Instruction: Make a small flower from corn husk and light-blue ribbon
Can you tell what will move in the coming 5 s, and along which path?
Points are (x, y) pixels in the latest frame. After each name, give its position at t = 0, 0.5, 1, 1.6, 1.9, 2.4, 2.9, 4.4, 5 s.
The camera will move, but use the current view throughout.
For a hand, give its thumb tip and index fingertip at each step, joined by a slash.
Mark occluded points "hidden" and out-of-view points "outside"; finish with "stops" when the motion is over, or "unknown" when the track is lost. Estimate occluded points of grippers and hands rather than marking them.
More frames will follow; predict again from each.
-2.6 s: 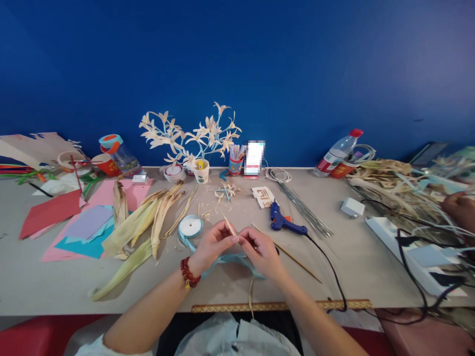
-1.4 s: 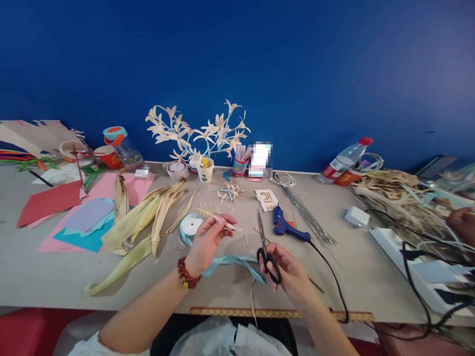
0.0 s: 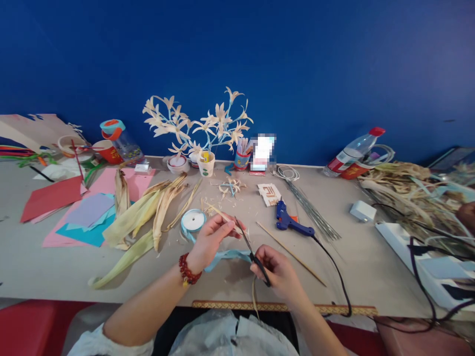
black-handled scissors: (253, 256) (257, 230) (258, 240) (249, 256) (249, 256) (252, 257) (265, 234) (255, 257) (258, 257)
small corn husk piece: (225, 218) (244, 235) (241, 221) (241, 225) (241, 226) (243, 225) (247, 242) (234, 229) (236, 228)
left hand: (233, 223)/(235, 228) (252, 248)/(243, 248) (243, 233)/(238, 237) (241, 236)/(237, 239) (242, 236)/(237, 239) (241, 238)/(236, 240) (247, 246)/(242, 244) (241, 232)/(236, 234) (242, 229)/(239, 234)
right hand: (248, 264)/(261, 267) (243, 243)/(255, 235) (251, 245)/(257, 246) (245, 263)/(254, 265) (244, 263)/(254, 266) (248, 264)/(258, 269) (251, 250)/(261, 242) (251, 266)/(262, 266) (253, 266)/(266, 267)

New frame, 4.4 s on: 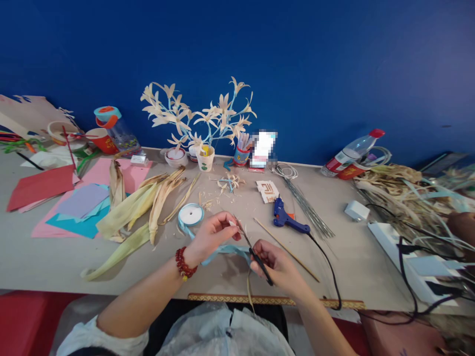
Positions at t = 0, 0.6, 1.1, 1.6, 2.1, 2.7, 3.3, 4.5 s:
black-handled scissors: (253, 252) (256, 252) (255, 253) (255, 253) (262, 241) (251, 230) (267, 227) (252, 254)
small corn husk piece: (233, 224) (235, 224) (241, 232) (241, 232) (244, 234) (244, 234) (244, 232) (235, 226)
left hand: (240, 227)/(235, 229) (241, 225)/(238, 229) (243, 233)/(237, 236) (244, 234)/(237, 236) (246, 235)/(239, 238) (243, 242)/(244, 243) (244, 232)/(241, 233) (239, 228)/(234, 230)
right hand: (248, 261)/(259, 261) (251, 261)/(263, 262) (251, 262)/(262, 262) (250, 263)/(263, 264) (256, 250)/(267, 252) (244, 240)/(250, 230) (247, 237)/(260, 231) (247, 261)/(258, 261)

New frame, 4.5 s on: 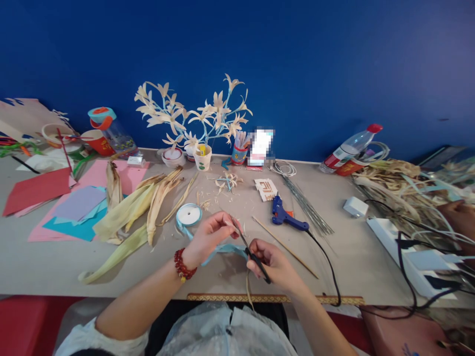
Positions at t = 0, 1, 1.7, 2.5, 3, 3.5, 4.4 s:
black-handled scissors: (249, 253) (247, 249) (244, 245) (255, 245) (255, 255) stops
left hand: (236, 228)/(231, 229) (233, 222)/(231, 227) (231, 221)/(231, 225) (235, 222)/(230, 225) (232, 223)/(229, 224) (233, 224)/(236, 224) (236, 226)/(241, 230)
right hand: (244, 260)/(256, 260) (245, 257)/(250, 257) (239, 252)/(246, 254) (262, 253)/(268, 251) (238, 229)/(230, 229) (239, 223)/(238, 224) (240, 225)/(241, 229)

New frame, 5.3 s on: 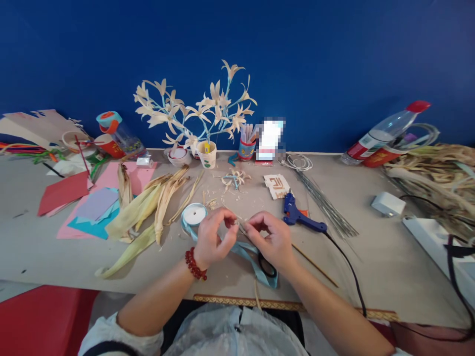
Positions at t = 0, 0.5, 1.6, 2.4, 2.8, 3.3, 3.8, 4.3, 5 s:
left hand: (234, 225)/(236, 222) (235, 225)/(239, 221) (236, 226)/(238, 227) (237, 229)/(237, 235) (236, 228)/(235, 236) (235, 228)/(234, 236) stops

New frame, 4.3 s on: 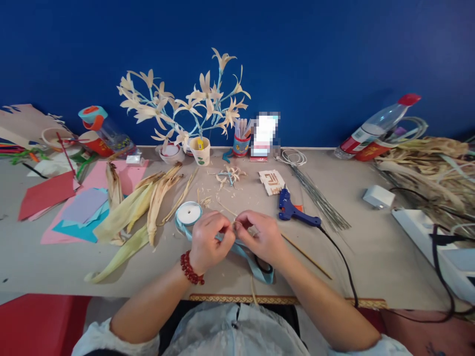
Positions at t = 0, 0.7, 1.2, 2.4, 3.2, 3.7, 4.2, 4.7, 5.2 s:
small corn husk piece: (234, 225) (234, 222) (233, 222) (233, 226) (237, 229) (218, 193) (224, 177) hidden hidden
left hand: (230, 227)/(229, 236) (228, 226)/(227, 234) (228, 226)/(227, 235) (221, 219)/(232, 218) (234, 223)/(230, 228) (215, 192)/(216, 193) (223, 175)/(224, 177) (210, 169)/(213, 169) (218, 252)/(227, 244)
right hand: (237, 228)/(237, 228) (247, 219)/(247, 223) (250, 218)/(249, 222) (240, 230)/(239, 232) (239, 229)/(243, 233) (239, 226)/(241, 231) (241, 232)/(240, 233) (254, 211)/(252, 220) (287, 190)/(279, 197)

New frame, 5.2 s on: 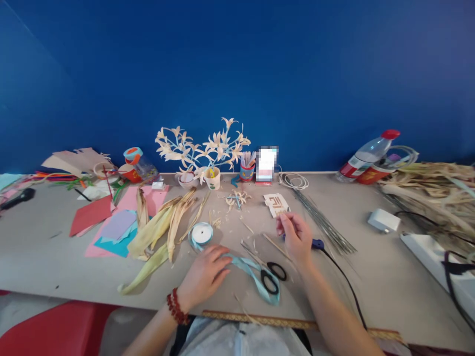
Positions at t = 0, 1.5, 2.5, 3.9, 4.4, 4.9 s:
long corn husk strip: hidden hidden (218, 236) (247, 255) (244, 258) (244, 257)
left hand: (227, 269)/(235, 261) (180, 236)/(183, 235) (208, 254)/(207, 258) (241, 269)/(242, 274) (239, 268)/(238, 279) (237, 269)/(238, 280)
right hand: (283, 215)/(278, 220) (267, 270)/(263, 266) (267, 267)/(263, 268) (243, 267)/(251, 273) (243, 272)/(249, 274) (244, 275)/(250, 276)

